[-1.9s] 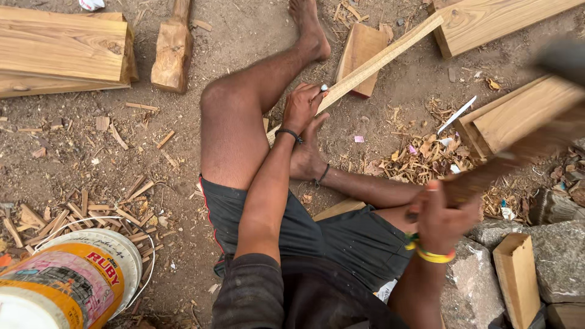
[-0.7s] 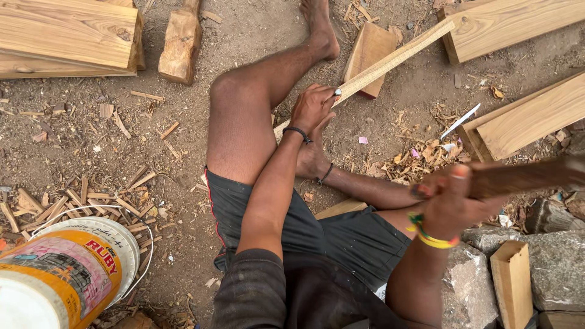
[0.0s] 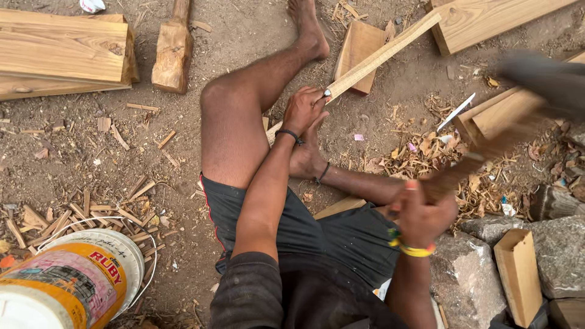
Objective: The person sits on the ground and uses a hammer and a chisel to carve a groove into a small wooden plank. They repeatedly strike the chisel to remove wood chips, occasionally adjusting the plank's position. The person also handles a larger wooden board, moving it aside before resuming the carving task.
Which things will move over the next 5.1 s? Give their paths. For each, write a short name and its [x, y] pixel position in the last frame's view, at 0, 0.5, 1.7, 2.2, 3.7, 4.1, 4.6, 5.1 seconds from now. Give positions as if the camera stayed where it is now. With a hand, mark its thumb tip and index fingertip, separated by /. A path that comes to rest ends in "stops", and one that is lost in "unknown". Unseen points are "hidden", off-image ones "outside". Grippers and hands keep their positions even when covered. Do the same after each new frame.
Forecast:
metal hammer with wooden handle: [498, 142] [407, 123] [360, 128] [524, 178] [366, 126] [395, 128] [493, 151] [379, 118]
small metal chisel: [325, 94] [325, 98] [324, 90] [319, 91] [322, 95] [306, 87] [312, 87] [311, 85]
left hand: [325, 99]/[326, 96] [325, 105]/[326, 100] [320, 95]/[322, 91] [320, 95]/[319, 92] [321, 102]/[320, 97] [309, 90]/[306, 90] [313, 91]/[310, 88] [316, 90]/[313, 88]
right hand: [415, 179]/[423, 182] [381, 168]/[394, 170] [358, 174]/[371, 175] [452, 181]/[464, 175] [361, 175]/[373, 169] [368, 173]/[376, 173] [420, 165]/[427, 164] [365, 168]/[372, 169]

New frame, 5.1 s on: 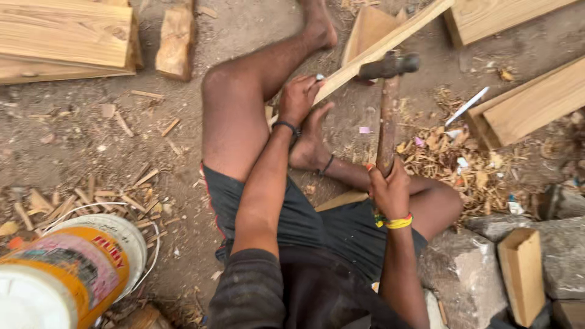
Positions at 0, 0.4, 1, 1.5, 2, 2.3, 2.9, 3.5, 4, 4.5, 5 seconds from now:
metal hammer with wooden handle: [388, 114] [462, 116] [359, 120] [380, 143] [357, 155] stops
small metal chisel: [318, 79] [321, 84] [323, 86] [332, 88] [347, 105] [354, 114] [359, 132] stops
long wooden plank with grooved edge: [346, 75] [346, 75] [346, 75] [346, 75] [346, 75] [346, 75] [346, 75] [346, 75] [346, 75] [311, 69] [301, 68]
left hand: [324, 84]/[321, 82] [323, 87]/[319, 88] [323, 90]/[323, 86] [333, 94]/[330, 87] [355, 111]/[346, 108] [356, 112]/[348, 111] [193, 103]/[182, 92] [354, 52]/[334, 38] [366, 115]/[343, 99] [196, 173]/[172, 151] [192, 150]/[172, 136]
right hand: [372, 165]/[380, 166] [403, 169]/[414, 170] [361, 160]/[372, 157] [356, 155]/[353, 159] [358, 147]/[359, 151] [360, 143]/[360, 146] [362, 149]/[362, 149] [334, 163]/[337, 166] [328, 168]/[331, 169] [355, 170]/[358, 170] [343, 166]/[346, 160]

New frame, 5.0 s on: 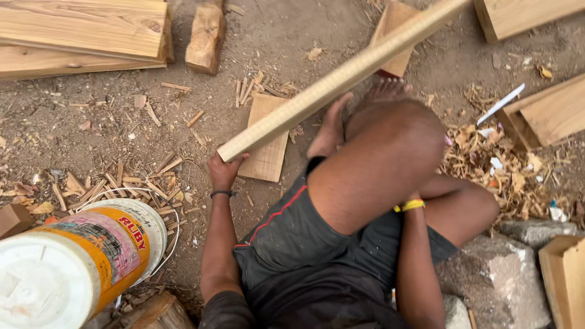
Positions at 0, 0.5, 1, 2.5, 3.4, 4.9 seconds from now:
long wooden plank with grooved edge: [338, 84] [358, 64] [388, 122] [539, 197] outside hidden
left hand: [247, 156]/[231, 145] [260, 86]/[249, 68] [429, 167]/[436, 159] [492, 241]/[504, 240] outside [252, 26]/[236, 13]
right hand: [383, 168]/[385, 163] [403, 147]/[398, 149] [436, 121]/[419, 111] [579, 203]/[569, 170] outside [486, 151]/[474, 152]

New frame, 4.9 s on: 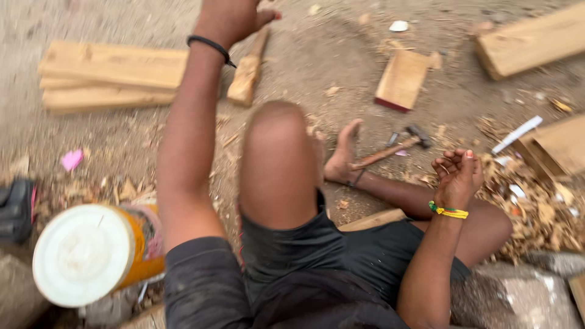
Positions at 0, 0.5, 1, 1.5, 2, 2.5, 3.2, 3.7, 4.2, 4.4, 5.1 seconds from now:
long wooden plank with dark grain: [123, 67] [123, 67] [149, 56] [136, 58] [159, 79] [184, 75] [240, 115] [228, 126] [236, 137] [224, 142] [237, 157]
left hand: [273, 19]/[262, 8] [197, 108]/[172, 82] [200, 77]/[194, 57] [195, 79]/[190, 59] [249, 136]/[244, 120] [249, 113]/[241, 88] [265, 120]/[253, 105] [266, 116]/[251, 105] [267, 120]/[258, 113] [260, 115]/[257, 114] [253, 147]/[250, 148]
right hand: [470, 152]/[460, 154] [419, 152]/[418, 152] [373, 118]/[376, 120] [365, 100]/[367, 104] [270, 97]/[276, 94] [300, 103]/[305, 95] [371, 89]/[385, 69] [416, 111]/[422, 108] [445, 182]/[445, 180] [444, 183]/[446, 179] [403, 123]/[431, 122]

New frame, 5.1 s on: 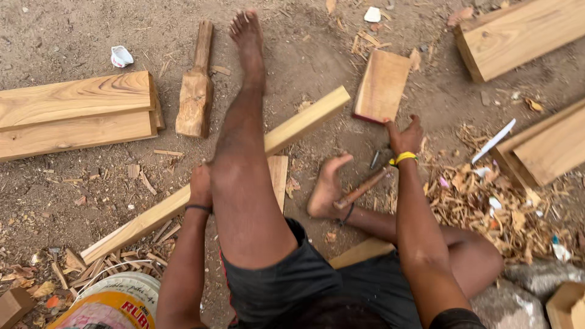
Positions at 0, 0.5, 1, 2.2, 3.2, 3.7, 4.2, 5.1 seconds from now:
small metal chisel: [375, 159] [375, 159] [375, 159] [375, 159] [374, 152] [388, 161] [462, 192] [415, 200]
long wooden plank with dark grain: [206, 185] [210, 181] [216, 180] [239, 200] [248, 170] [248, 178] [241, 193] [242, 226]
small wooden block with red end: [382, 86] [376, 94] [356, 111] stops
flat rectangular wooden block: [277, 181] [277, 181] hidden [215, 197] [230, 195] stops
left hand: [223, 172]/[219, 173] [217, 171]/[216, 171] [217, 173]/[222, 163] [286, 188]/[279, 182] [213, 206]/[193, 193] [216, 210]/[200, 195] [228, 214]/[214, 200] [345, 182]/[337, 162]
right hand: [385, 123]/[413, 117] [349, 129]/[376, 114] [364, 144]/[371, 139] [399, 170]/[396, 171] [367, 158]/[384, 154] [389, 161]/[386, 162] [462, 192]/[462, 191] [412, 207]/[411, 205]

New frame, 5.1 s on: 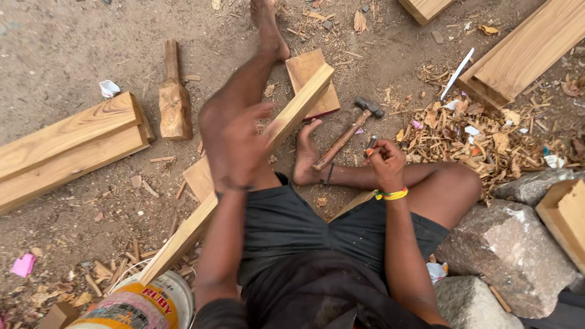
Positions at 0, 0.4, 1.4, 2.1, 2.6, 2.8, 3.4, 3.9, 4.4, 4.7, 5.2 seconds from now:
metal hammer with wooden handle: [346, 136] [346, 136] [357, 142] [412, 74] [373, 70] [373, 86] [469, 43] [398, 83] [483, 53] [369, 93] [449, 65]
small metal chisel: [372, 143] [361, 126] [341, 73] [336, 68] [341, 63] [338, 67] [343, 65] [339, 69] [343, 74] [343, 73] [332, 68]
left hand: [282, 127]/[270, 111] [355, 124]/[360, 116] [339, 72]/[340, 65] [336, 69]/[336, 64] [339, 69]/[339, 62] [336, 72]/[338, 64] [342, 68]/[342, 65] [341, 71]/[341, 65] [343, 77]/[342, 72] [341, 79]/[343, 73] [334, 71]/[334, 68]
right hand: [371, 151]/[370, 149] [357, 130]/[358, 126] [344, 144]/[342, 146] [389, 105]/[399, 95] [372, 100]/[382, 93] [375, 117]/[382, 109] [445, 45]/[453, 40] [388, 114]/[395, 114] [464, 53]/[474, 53] [374, 114]/[385, 110] [406, 96]/[415, 92]

